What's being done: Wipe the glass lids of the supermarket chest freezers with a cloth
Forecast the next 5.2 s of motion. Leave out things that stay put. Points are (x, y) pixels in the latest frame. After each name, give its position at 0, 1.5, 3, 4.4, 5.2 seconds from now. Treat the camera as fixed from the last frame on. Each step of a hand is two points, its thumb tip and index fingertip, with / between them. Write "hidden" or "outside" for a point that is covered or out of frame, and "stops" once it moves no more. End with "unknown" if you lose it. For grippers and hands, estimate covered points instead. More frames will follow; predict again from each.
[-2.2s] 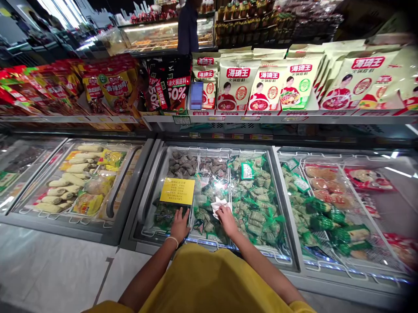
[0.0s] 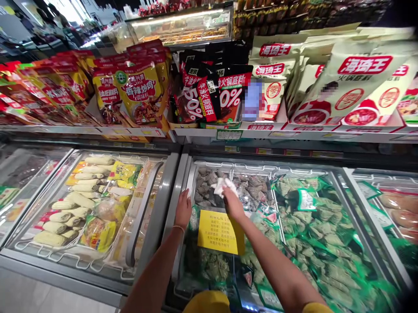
white wiping cloth: (224, 187) (243, 165) (220, 210) (204, 268) (227, 267)
left hand: (189, 197)/(189, 189) (195, 202)/(201, 195) (194, 209)/(202, 202) (186, 251)/(191, 239) (186, 251)/(191, 241)
right hand: (223, 199)/(217, 192) (239, 172)/(237, 166) (222, 223)/(216, 214) (216, 283)/(202, 271) (223, 289)/(220, 268)

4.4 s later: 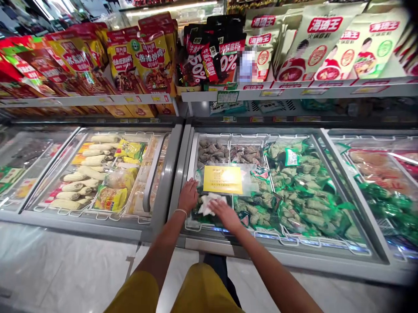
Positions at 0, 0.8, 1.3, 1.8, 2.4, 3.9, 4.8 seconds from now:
white wiping cloth: (210, 204) (229, 201) (230, 207) (251, 185) (253, 175) (259, 232) (311, 202)
left hand: (195, 190)/(199, 182) (196, 190)/(200, 184) (196, 190)/(200, 184) (196, 190)/(201, 185) (197, 192)/(202, 185) (233, 221)/(230, 205) (232, 221)/(228, 205)
right hand: (221, 213)/(210, 205) (227, 217)/(223, 202) (227, 222)/(223, 207) (248, 197)/(244, 184) (252, 188)/(247, 176) (270, 244)/(256, 237) (316, 218)/(305, 203)

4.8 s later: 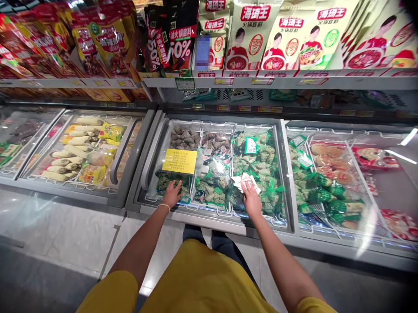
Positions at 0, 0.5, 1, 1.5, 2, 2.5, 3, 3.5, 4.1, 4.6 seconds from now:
white wiping cloth: (246, 183) (236, 183) (231, 176) (222, 166) (213, 162) (214, 156) (204, 156) (205, 149) (213, 140) (205, 144)
left hand: (181, 194)/(180, 182) (192, 201)/(191, 186) (191, 193)/(191, 178) (189, 178)/(191, 161) (185, 165)/(190, 158) (190, 163)/(192, 155) (189, 161)/(192, 153) stops
right hand: (246, 195)/(241, 183) (239, 195)/(231, 185) (235, 186)/(226, 176) (226, 177)/(218, 168) (220, 173)/(211, 165) (218, 164)/(209, 157) (211, 162)/(202, 156) (209, 157)/(201, 150) (218, 150)/(211, 143) (207, 150)/(200, 145)

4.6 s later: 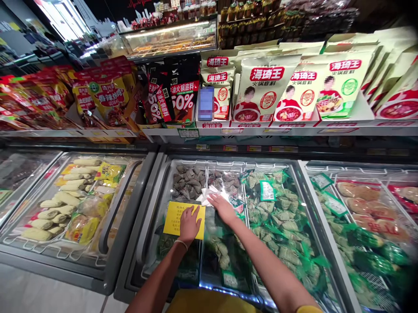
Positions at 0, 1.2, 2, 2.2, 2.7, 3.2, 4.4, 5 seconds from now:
white wiping cloth: (213, 197) (219, 170) (231, 158) (265, 161) (252, 166) (274, 177) (274, 230) (281, 264)
left hand: (198, 219)/(199, 207) (204, 196)/(205, 190) (207, 194)/(208, 186) (207, 193)/(208, 186) (225, 192)/(224, 185) (250, 209)/(247, 196) (252, 244)/(249, 227) (254, 269)/(253, 249)
right hand: (217, 205)/(207, 198) (223, 177)/(217, 170) (233, 164)/(229, 158) (265, 166)/(261, 158) (258, 176)/(248, 168) (278, 189)/(268, 177) (282, 245)/(268, 231) (290, 284)/(274, 267)

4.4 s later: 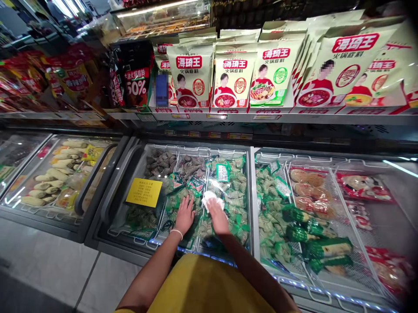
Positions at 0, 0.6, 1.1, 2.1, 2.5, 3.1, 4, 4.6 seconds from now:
white wiping cloth: (212, 201) (208, 225) (227, 230) (242, 253) (200, 269) (202, 257) (240, 197) (231, 195)
left hand: (192, 211)/(193, 199) (189, 228)/(192, 215) (190, 247)/(195, 232) (184, 266)/(190, 249) (184, 266)/(190, 250) (184, 258)/(188, 246) (184, 257)/(191, 245) (167, 248)/(173, 239)
right hand: (215, 213)/(206, 202) (211, 239)/(201, 226) (228, 248)/(221, 230) (244, 271)/(235, 256) (202, 287)/(194, 275) (210, 271)/(198, 265) (234, 207)/(232, 195) (227, 205)/(225, 194)

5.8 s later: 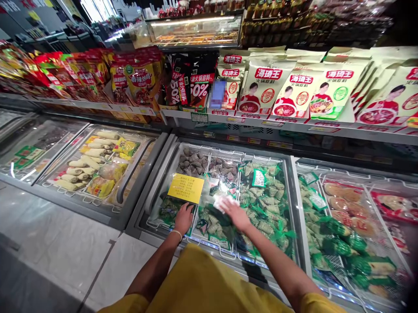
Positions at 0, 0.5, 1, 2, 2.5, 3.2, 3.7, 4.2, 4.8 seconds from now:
white wiping cloth: (223, 203) (202, 210) (243, 199) (269, 236) (319, 258) (322, 244) (325, 268) (340, 286) (389, 302)
left hand: (190, 214)/(194, 206) (186, 216)/(192, 207) (187, 218)/(190, 207) (234, 252)/(236, 237) (273, 281)/(273, 263) (296, 278)/(298, 263) (318, 302)/(314, 283) outside/(327, 300) (333, 309)/(321, 283)
right hand: (232, 214)/(220, 206) (205, 224)/(195, 217) (240, 216)/(236, 201) (281, 263)/(264, 246) (336, 290)/(316, 268) (327, 271)/(310, 250) (341, 286)/(320, 277) outside/(344, 306) outside/(366, 296)

